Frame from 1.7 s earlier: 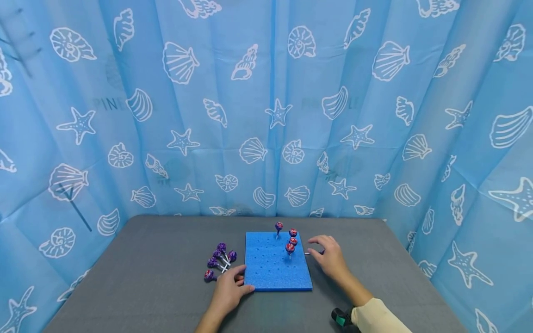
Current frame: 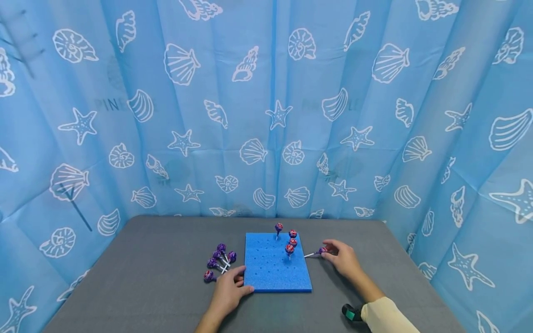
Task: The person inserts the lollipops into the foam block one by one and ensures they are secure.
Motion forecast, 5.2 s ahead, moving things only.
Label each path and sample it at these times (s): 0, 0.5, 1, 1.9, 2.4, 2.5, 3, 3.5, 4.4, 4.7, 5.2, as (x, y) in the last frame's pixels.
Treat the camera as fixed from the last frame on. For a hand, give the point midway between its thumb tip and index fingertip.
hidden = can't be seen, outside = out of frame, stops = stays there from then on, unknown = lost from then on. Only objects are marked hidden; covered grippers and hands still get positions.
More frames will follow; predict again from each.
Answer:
purple and red wrapped lollipop: (319, 252) (317, 249) (314, 245) (303, 248) (299, 252) (299, 252) (298, 252) (297, 254) stops
right hand: (328, 249) (324, 246) (320, 243) (308, 243) (304, 248) (304, 248) (301, 248) (301, 250) (305, 249) (311, 249) (312, 253)

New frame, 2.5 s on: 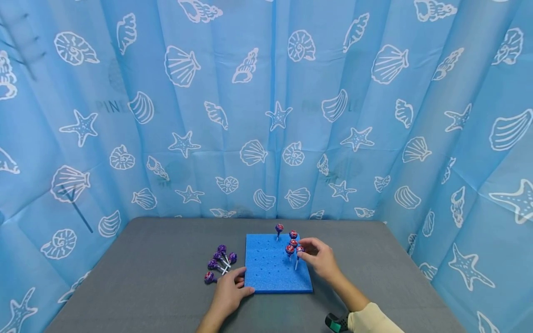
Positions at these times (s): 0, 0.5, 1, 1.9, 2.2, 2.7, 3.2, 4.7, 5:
left hand: (255, 281) (255, 280) (256, 280) (256, 280) (256, 280) (256, 280) (256, 278) (245, 254) (245, 256)
right hand: (304, 249) (302, 249) (301, 251) (305, 250) (312, 250) (312, 253) (308, 260) (307, 265) (308, 266)

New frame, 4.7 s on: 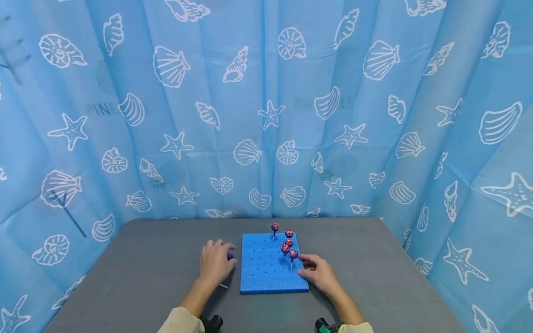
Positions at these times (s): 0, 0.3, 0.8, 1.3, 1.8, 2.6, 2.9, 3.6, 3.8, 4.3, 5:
purple wrapped lollipop: (230, 256) (231, 257) (231, 257) (235, 246) (241, 233) (246, 230) (246, 231) (249, 231) (250, 231) stops
left hand: (241, 254) (241, 257) (240, 256) (244, 247) (249, 230) (249, 227) (250, 228) (254, 228) (255, 228) (257, 229) (259, 232)

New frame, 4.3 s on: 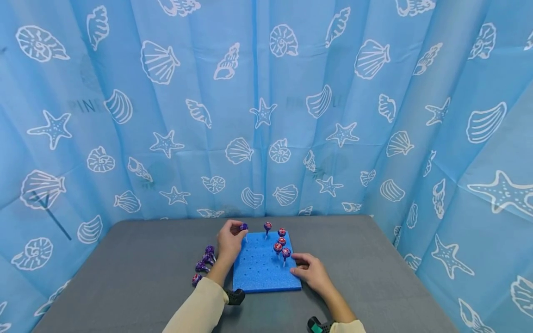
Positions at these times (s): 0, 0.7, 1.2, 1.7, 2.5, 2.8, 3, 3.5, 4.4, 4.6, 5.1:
left hand: (250, 228) (252, 231) (248, 229) (233, 229) (222, 241) (220, 245) stops

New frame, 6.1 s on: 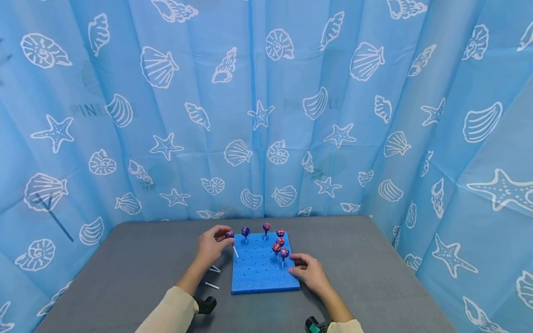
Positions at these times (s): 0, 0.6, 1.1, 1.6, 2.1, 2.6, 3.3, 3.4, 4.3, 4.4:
purple and red wrapped lollipop: (232, 239) (242, 233) (248, 230) (251, 229) (252, 229) (250, 229) (254, 230) stops
left hand: (237, 234) (249, 230) (253, 226) (257, 226) (257, 225) (257, 224) (261, 227) stops

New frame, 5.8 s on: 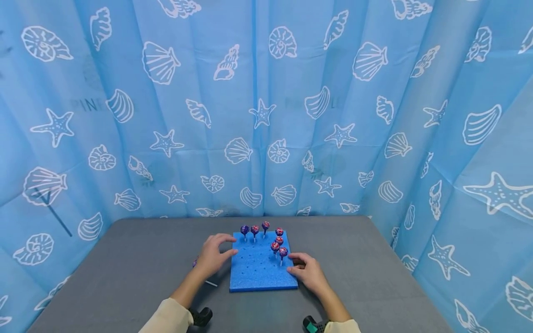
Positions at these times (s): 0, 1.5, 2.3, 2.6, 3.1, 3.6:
purple wrapped lollipop: (203, 257) (203, 257) (206, 257) (207, 257) (212, 249) (221, 246)
left hand: (241, 246) (215, 256) (212, 256) (213, 256) (217, 248) (226, 244)

